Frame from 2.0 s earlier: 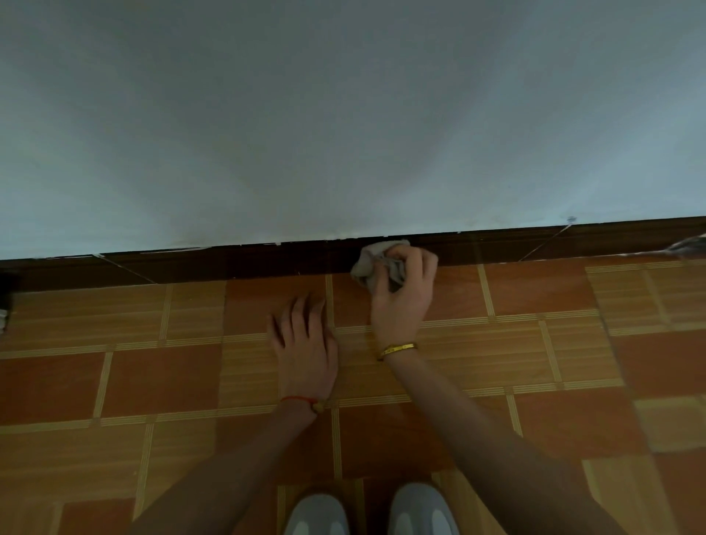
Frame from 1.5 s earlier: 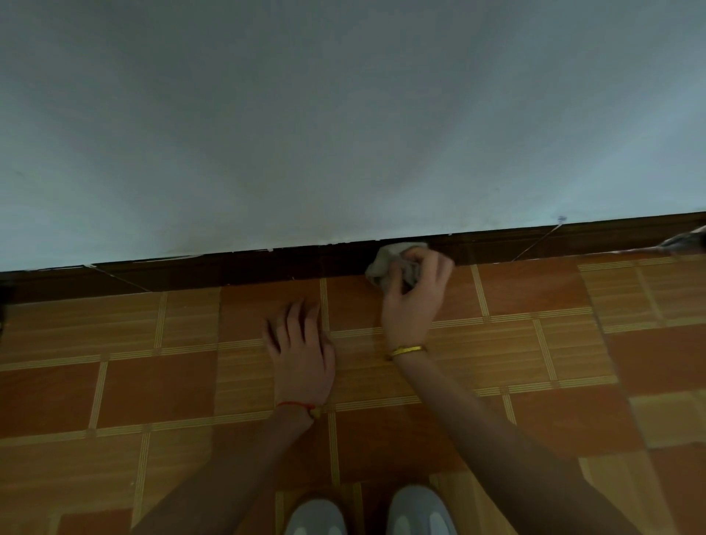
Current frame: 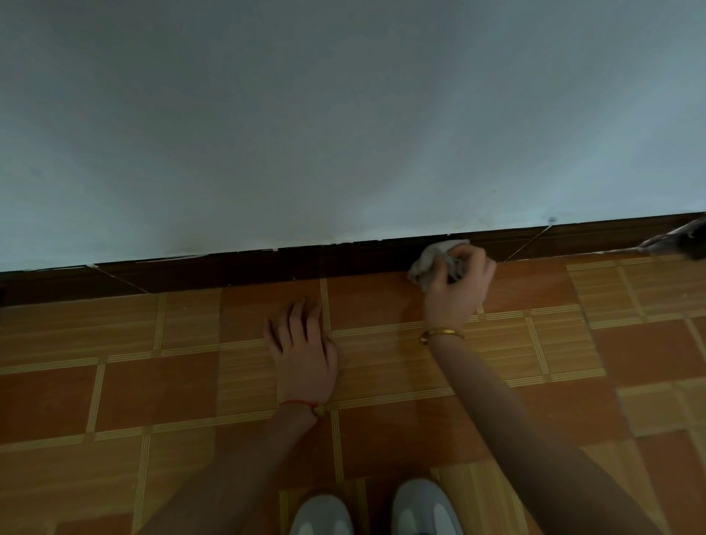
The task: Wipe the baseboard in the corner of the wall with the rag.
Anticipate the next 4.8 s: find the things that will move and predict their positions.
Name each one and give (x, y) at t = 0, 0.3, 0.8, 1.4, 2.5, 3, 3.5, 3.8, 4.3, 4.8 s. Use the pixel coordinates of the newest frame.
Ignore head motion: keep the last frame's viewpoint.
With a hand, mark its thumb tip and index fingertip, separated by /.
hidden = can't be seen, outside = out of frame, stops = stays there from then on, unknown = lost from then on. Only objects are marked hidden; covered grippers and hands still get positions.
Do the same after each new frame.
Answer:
gray rag: (438, 263) (392, 269) (445, 261) (480, 260) (488, 254) (446, 262) (445, 260) (503, 258) (464, 262) (444, 263)
left hand: (323, 337)/(314, 310) (324, 338)/(315, 310) (323, 337)/(314, 310) (327, 336)/(314, 310) (359, 342)/(347, 313) (378, 327)/(363, 300) stops
right hand: (440, 259)/(450, 254) (397, 267)/(406, 260) (450, 260)/(459, 254) (486, 253)/(495, 250) (490, 248)/(500, 246) (449, 258)/(458, 252) (450, 255)/(460, 252) (506, 249)/(519, 247) (469, 255)/(478, 252) (448, 262)/(457, 257)

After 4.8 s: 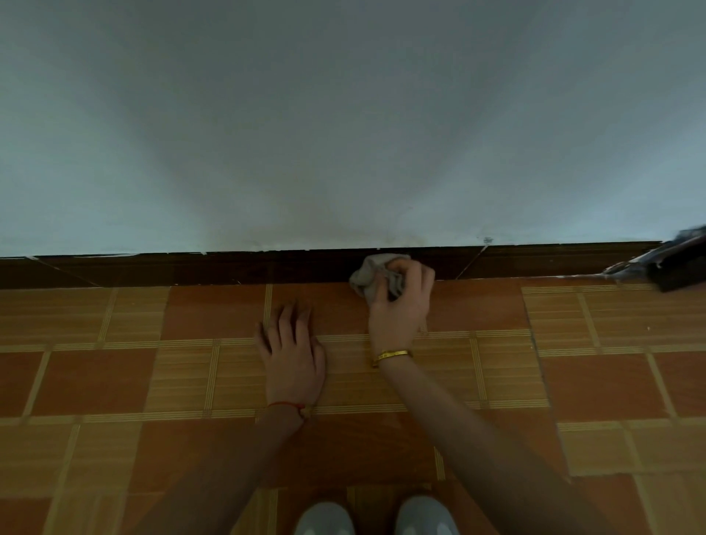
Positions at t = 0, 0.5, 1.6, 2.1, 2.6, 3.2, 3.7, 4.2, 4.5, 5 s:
gray rag: (378, 277) (435, 273) (454, 271) (423, 277) (391, 281) (419, 272) (487, 266) (530, 269) (466, 273) (520, 271)
left hand: (313, 338)/(305, 311) (313, 339)/(306, 312) (312, 339)/(304, 312) (313, 339)/(305, 312) (313, 338)/(305, 311) (329, 338)/(328, 308) (374, 330)/(371, 301) (385, 328)/(381, 301) stops
right hand: (383, 276)/(390, 271) (437, 269)/(447, 266) (457, 265)/(468, 262) (427, 270)/(436, 268) (393, 283)/(400, 275) (424, 269)/(431, 265) (496, 267)/(506, 260) (536, 270)/(551, 261) (472, 275)/(482, 268) (520, 271)/(533, 264)

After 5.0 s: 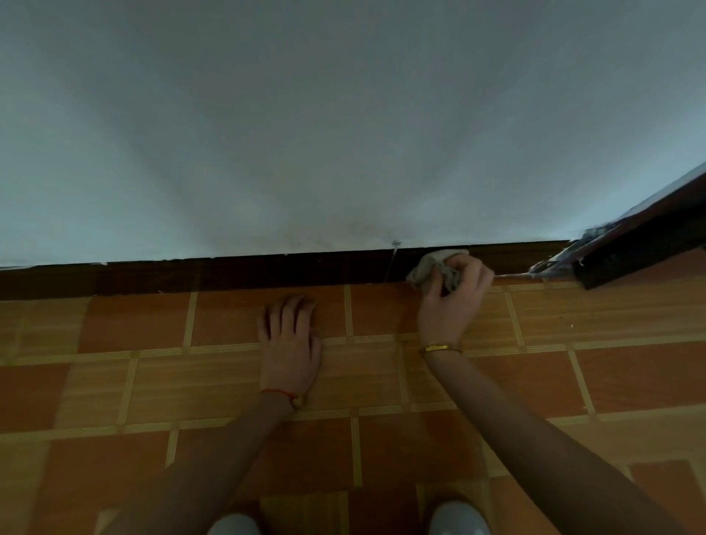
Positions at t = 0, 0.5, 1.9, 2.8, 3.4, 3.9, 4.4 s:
gray rag: (436, 271) (453, 269) (417, 272) (461, 273) (458, 285) (404, 296) (362, 296)
left hand: (310, 331)/(309, 307) (318, 340)/(316, 316) (351, 331)/(339, 310) (350, 331)/(339, 308) (350, 332)/(339, 308) (349, 332)/(338, 309) (332, 337)/(323, 311)
right hand: (436, 272)/(447, 264) (453, 267)/(465, 259) (422, 273)/(430, 265) (466, 271)/(478, 265) (460, 283)/(471, 276) (417, 304)/(413, 287) (364, 312)/(367, 290)

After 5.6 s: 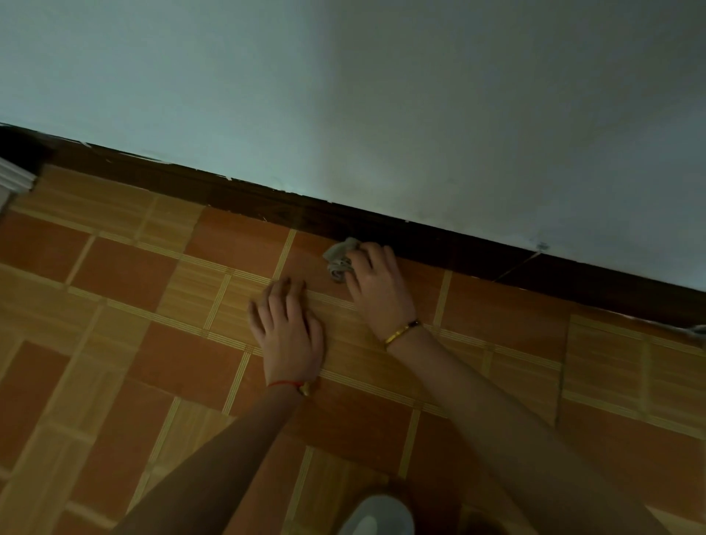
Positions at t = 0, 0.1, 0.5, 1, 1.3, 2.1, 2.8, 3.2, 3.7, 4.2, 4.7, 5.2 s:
gray rag: (342, 258) (373, 265) (470, 293) (458, 287) (549, 311) (622, 309) (683, 319) (624, 305) (593, 306) (607, 315) (669, 336) outside
left hand: (308, 310)/(296, 286) (308, 312)/(297, 286) (308, 314)/(296, 287) (386, 315)/(382, 287) (440, 320)/(442, 287) (465, 325)/(466, 294) stops
right hand: (350, 274)/(354, 257) (381, 280)/(386, 266) (474, 303)/(482, 292) (468, 306)/(474, 289) (548, 326)/(565, 312) (608, 303)/(654, 307) (678, 319)/outside (627, 314)/(663, 302) (593, 315)/(620, 301) (606, 323)/(636, 313) (667, 351)/(700, 337) outside

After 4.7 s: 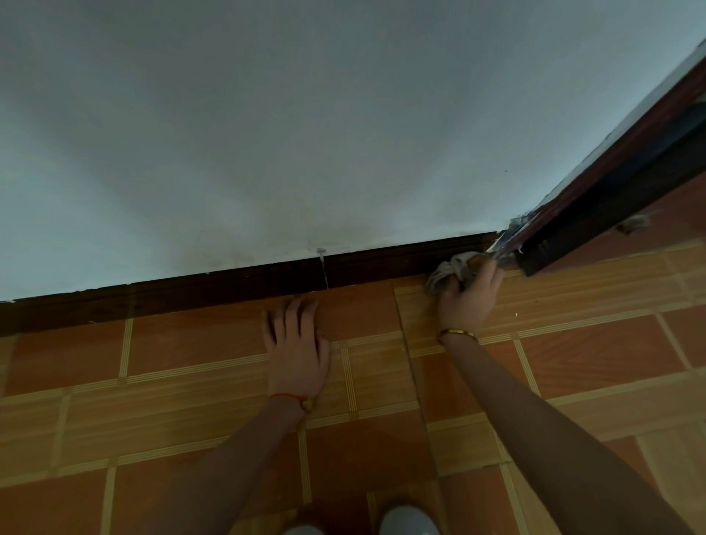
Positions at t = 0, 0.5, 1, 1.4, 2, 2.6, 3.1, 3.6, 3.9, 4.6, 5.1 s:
gray rag: (455, 272) (461, 254) (354, 281) (376, 296) (462, 283) (478, 283) (472, 275) (426, 267) (459, 255) (430, 271) (435, 272)
left hand: (317, 333)/(311, 307) (317, 331)/(311, 305) (315, 345)/(311, 318) (316, 345)/(312, 319) (343, 335)/(342, 308) (364, 331)/(360, 303) (363, 334)/(358, 309) (361, 338)/(358, 309) (363, 341)/(358, 310) (364, 348)/(357, 316) (330, 347)/(321, 321)
right hand: (459, 284)/(470, 265) (463, 262)/(479, 248) (360, 291)/(359, 272) (379, 299)/(382, 281) (474, 285)/(478, 268) (487, 285)/(490, 267) (477, 277)/(486, 265) (432, 268)/(444, 252) (458, 255)/(473, 240) (435, 276)/(442, 257) (436, 286)/(442, 265)

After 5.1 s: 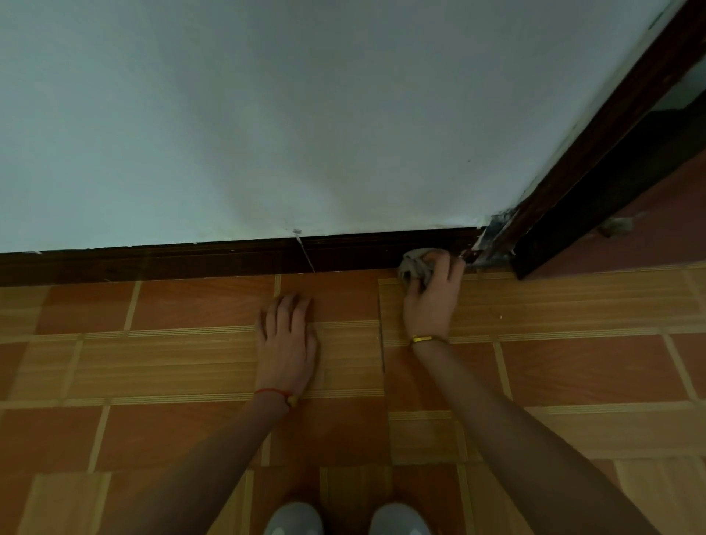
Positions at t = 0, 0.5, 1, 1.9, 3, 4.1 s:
gray rag: (418, 266) (320, 264) (337, 259) (263, 258) (366, 284) (350, 284)
left hand: (308, 327)/(305, 303) (279, 331)/(274, 306) (276, 333)/(273, 310) (261, 341)/(257, 314) (273, 339)/(267, 313) (259, 352)/(256, 322)
right hand: (419, 280)/(426, 259) (325, 272)/(327, 254) (337, 259)/(343, 252) (266, 267)/(267, 256) (373, 291)/(372, 272) (361, 294)/(359, 274)

